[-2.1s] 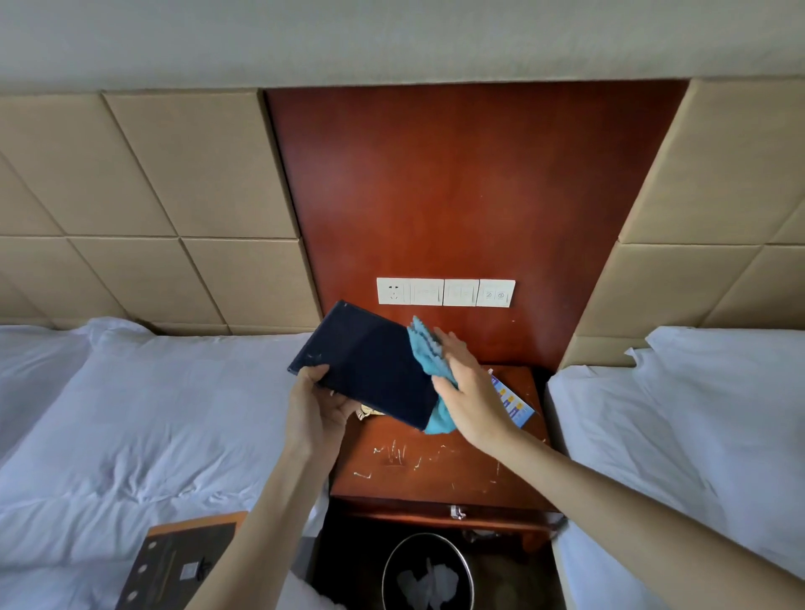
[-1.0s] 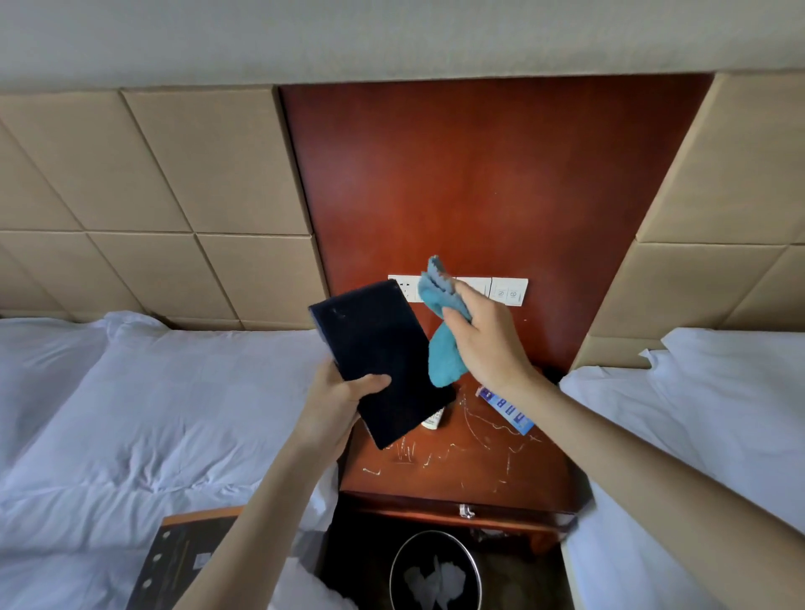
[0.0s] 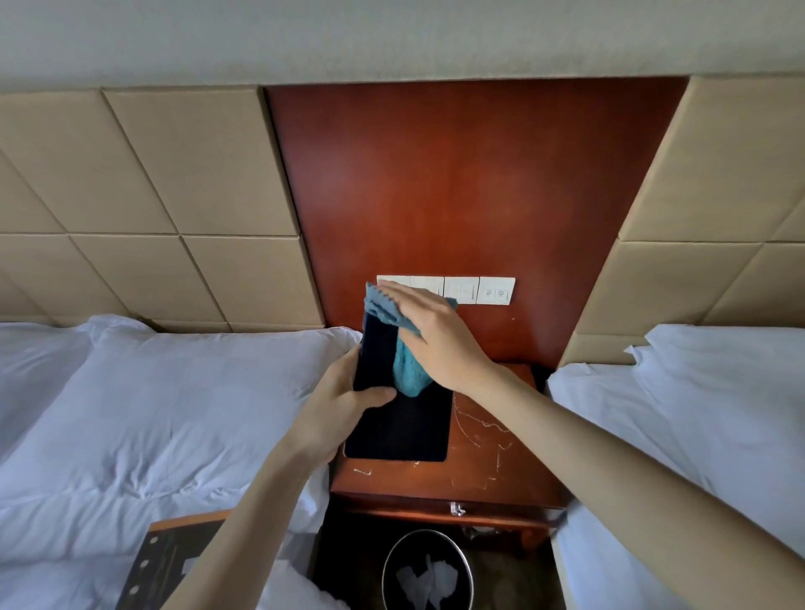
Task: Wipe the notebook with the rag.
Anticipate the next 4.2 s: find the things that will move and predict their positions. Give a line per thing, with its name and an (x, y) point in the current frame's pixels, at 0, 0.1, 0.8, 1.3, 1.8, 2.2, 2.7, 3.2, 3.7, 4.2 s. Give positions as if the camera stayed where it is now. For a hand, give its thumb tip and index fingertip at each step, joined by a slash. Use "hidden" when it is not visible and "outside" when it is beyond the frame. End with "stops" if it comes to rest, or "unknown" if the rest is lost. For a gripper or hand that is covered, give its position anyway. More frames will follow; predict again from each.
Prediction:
dark blue notebook: (401, 402) (392, 375) (397, 361) (365, 341) (380, 360) (406, 387) (367, 323) (356, 337) (375, 348) (358, 343)
teal rag: (401, 343) (404, 335) (453, 305) (433, 390) (425, 348) (437, 333) (406, 369) (415, 386) (428, 388) (423, 357)
left hand: (397, 391)/(403, 352) (391, 386)/(397, 348) (381, 372)/(382, 337) (353, 348)/(345, 324) (369, 372)/(366, 337) (393, 395)/(395, 358) (355, 333)/(347, 296) (342, 343)/(334, 324) (364, 335)/(346, 346) (282, 309)/(360, 336)
right hand: (402, 326)/(381, 286) (410, 313)/(395, 311) (446, 288)/(448, 282) (413, 375)/(416, 366) (408, 322)/(419, 325) (455, 286)/(452, 300) (419, 325)/(410, 342) (402, 356)/(405, 357) (413, 355)/(418, 351) (454, 366)/(431, 349)

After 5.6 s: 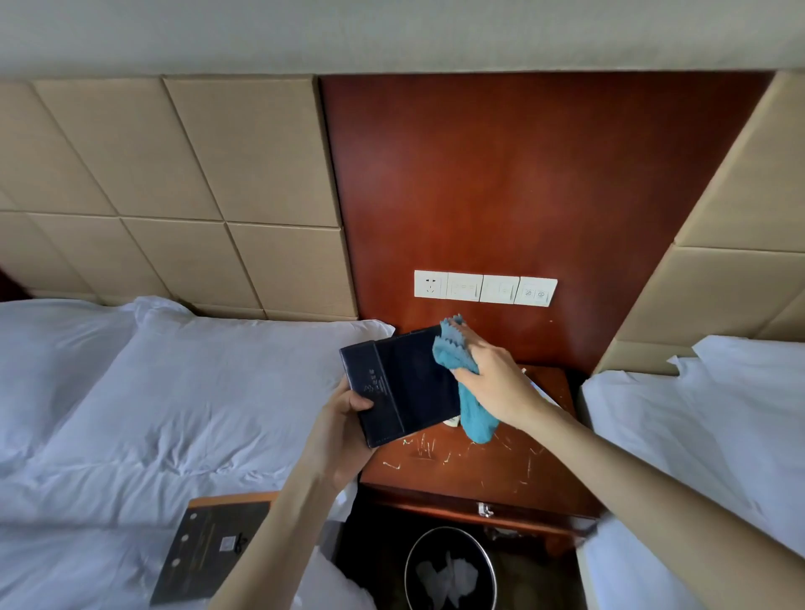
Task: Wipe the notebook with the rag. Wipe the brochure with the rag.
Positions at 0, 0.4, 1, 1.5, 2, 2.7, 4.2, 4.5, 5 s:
dark blue notebook: (410, 384) (472, 348) (403, 348) (397, 398) (344, 396) (245, 533) (232, 513) stops
teal rag: (463, 381) (419, 382) (401, 436) (413, 379) (430, 431) (432, 524) (569, 521) (606, 512) (591, 475)
left hand: (378, 405)/(394, 362) (400, 399)/(419, 360) (332, 354)/(381, 354) (342, 371)/(382, 366) (275, 400)/(311, 386) (219, 556)/(217, 562) (441, 464)/(446, 465) (488, 442)/(491, 441) (505, 398)/(501, 394)
right hand: (452, 366)/(449, 318) (401, 362)/(390, 331) (409, 450)/(406, 442) (403, 375)/(397, 349) (423, 414)/(412, 395) (420, 499)/(423, 500) (563, 497)/(565, 500) (603, 488)/(606, 494) (591, 460)/(593, 459)

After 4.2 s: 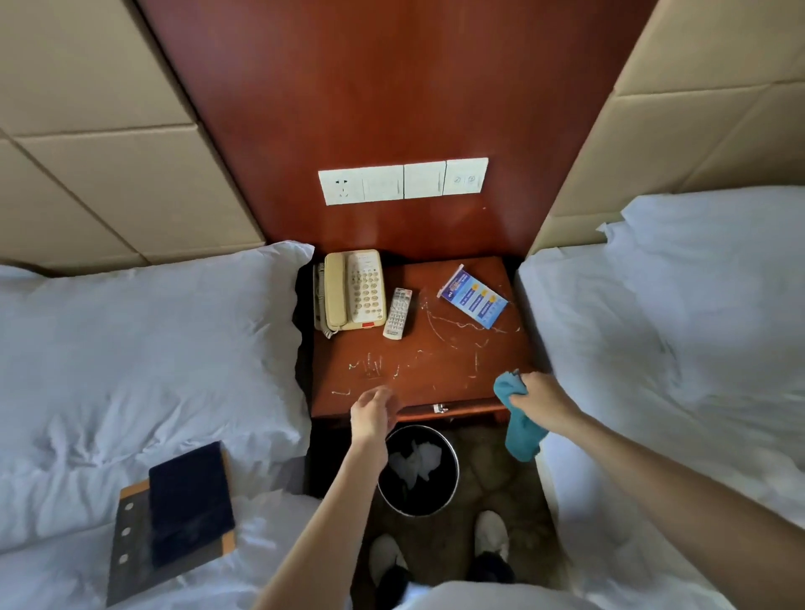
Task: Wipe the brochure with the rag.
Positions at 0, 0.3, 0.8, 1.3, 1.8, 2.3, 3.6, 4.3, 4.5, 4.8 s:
teal rag: (519, 416) (551, 396) (534, 358) (533, 363) (561, 302) (511, 240) (417, 277) (432, 288) (477, 225) (502, 216)
blue brochure in clear stand: (473, 297) (473, 297) (473, 297) (473, 297) (496, 306) (504, 295) (426, 238) (408, 234) (401, 238) (412, 231)
left hand: (387, 393)/(392, 392) (433, 356)/(436, 354) (445, 301)/(441, 297) (447, 285)/(443, 286) (462, 289)/(457, 291) (460, 271)/(460, 274) (352, 243)/(355, 244) (334, 227)/(340, 233) (326, 230)/(333, 233) (329, 225)/(340, 235)
right hand: (512, 395)/(514, 397) (547, 375)/(550, 380) (533, 345)/(535, 344) (533, 350)/(535, 346) (565, 306)/(573, 294) (507, 248)/(519, 230) (421, 303)/(408, 259) (437, 312)/(423, 268) (476, 252)/(483, 225) (489, 217)/(499, 194)

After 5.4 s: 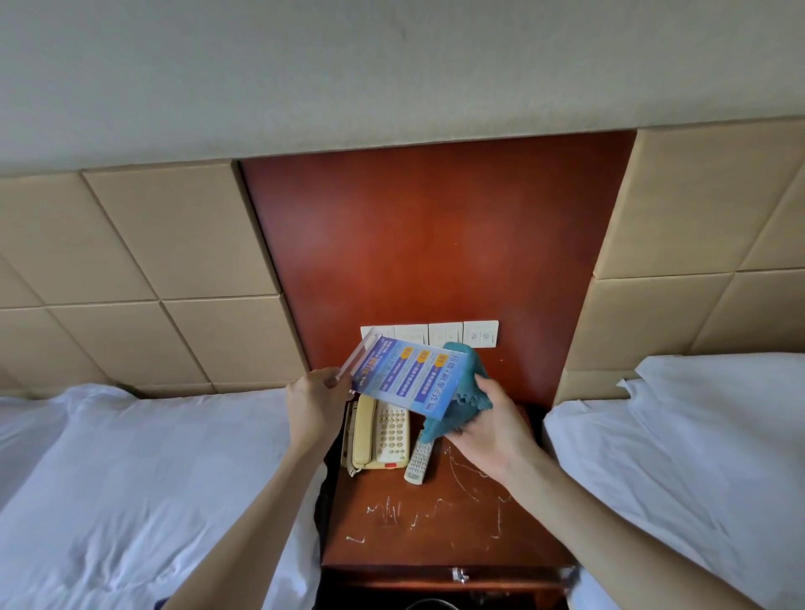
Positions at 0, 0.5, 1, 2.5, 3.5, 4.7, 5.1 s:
teal rag: (462, 395) (478, 352) (427, 404) (419, 357) (461, 370) (417, 362) (404, 352)
blue brochure in clear stand: (407, 374) (417, 366) (419, 349) (407, 303) (444, 340) (335, 361) (321, 360)
left hand: (342, 376)/(351, 385) (357, 386)/(365, 392) (367, 381)/(370, 393) (392, 386)/(399, 392) (398, 404)/(413, 406) (346, 377)/(341, 364) (329, 375)/(317, 358)
right hand: (468, 377)/(445, 372) (484, 345)/(470, 328) (444, 377)/(420, 364) (418, 378)/(421, 359) (448, 374)/(460, 361) (416, 362)/(404, 357) (400, 361)/(383, 355)

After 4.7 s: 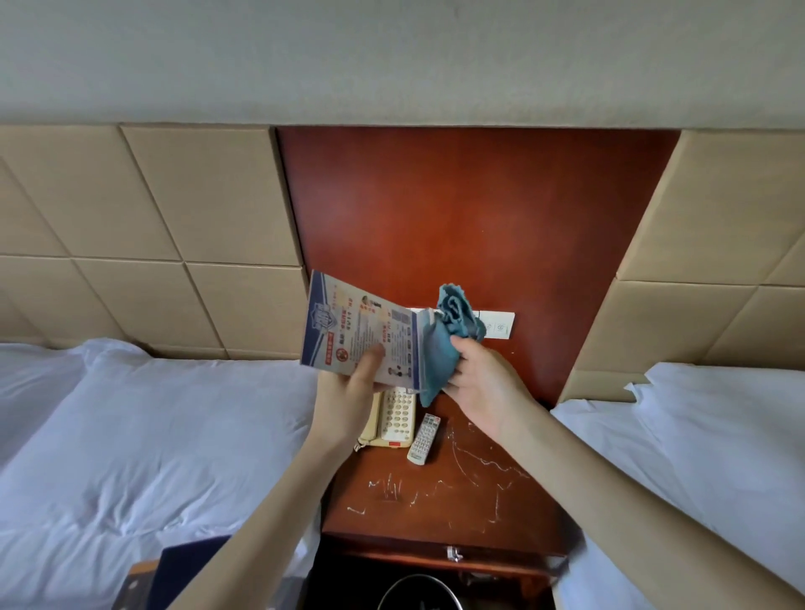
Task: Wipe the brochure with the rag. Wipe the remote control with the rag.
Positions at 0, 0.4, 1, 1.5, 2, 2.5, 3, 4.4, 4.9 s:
teal rag: (445, 340) (434, 329) (406, 403) (342, 505) (352, 553) (291, 544) (385, 527) (506, 490) (501, 506)
blue brochure in clear stand: (362, 332) (350, 330) (294, 405) (183, 566) outside (175, 563) stops
left hand: (378, 346)/(375, 332) (362, 342)/(353, 325) (292, 414)/(291, 402) (182, 567)/(173, 570) outside (208, 569)/(212, 564) (358, 511)/(365, 509) (429, 460)/(400, 455) (433, 457)/(407, 455)
right hand: (445, 339)/(432, 334) (429, 337)/(413, 329) (420, 405)/(437, 417) (361, 506)/(369, 501) (366, 548)/(360, 528) (298, 548)/(303, 504) (396, 501)/(395, 484) (511, 482)/(505, 470) (505, 491)/(501, 488)

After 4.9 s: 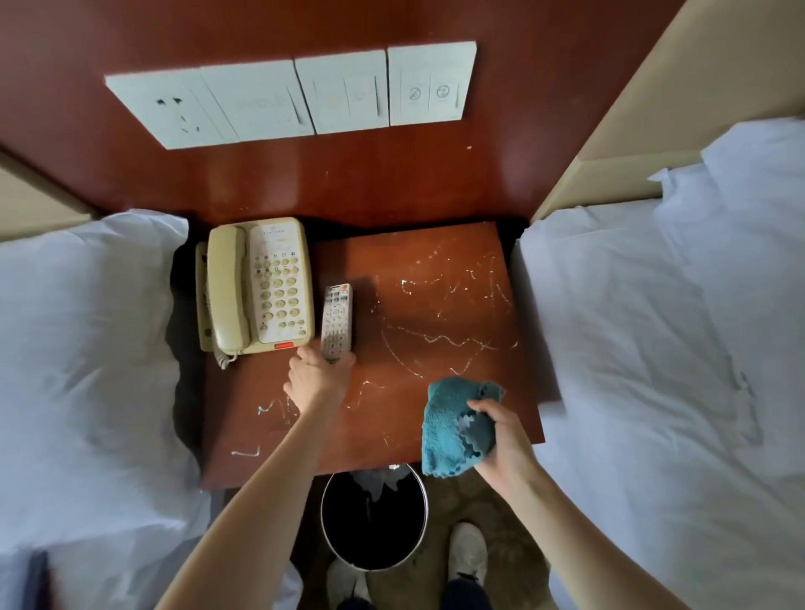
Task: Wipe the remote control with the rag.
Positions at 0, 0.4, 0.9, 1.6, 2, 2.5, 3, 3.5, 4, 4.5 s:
teal rag: (457, 426) (416, 415) (337, 392) (203, 500) outside hidden hidden outside outside outside
light gray remote control: (336, 322) (391, 362) (264, 507) (131, 512) (100, 582) outside outside outside outside outside
left hand: (348, 354)/(308, 355) (399, 410)/(368, 425) outside outside unknown
right hand: (462, 406)/(456, 394) (442, 373)/(406, 374) (318, 342)/(327, 308) (77, 441)/(128, 380) outside/(76, 504) unknown

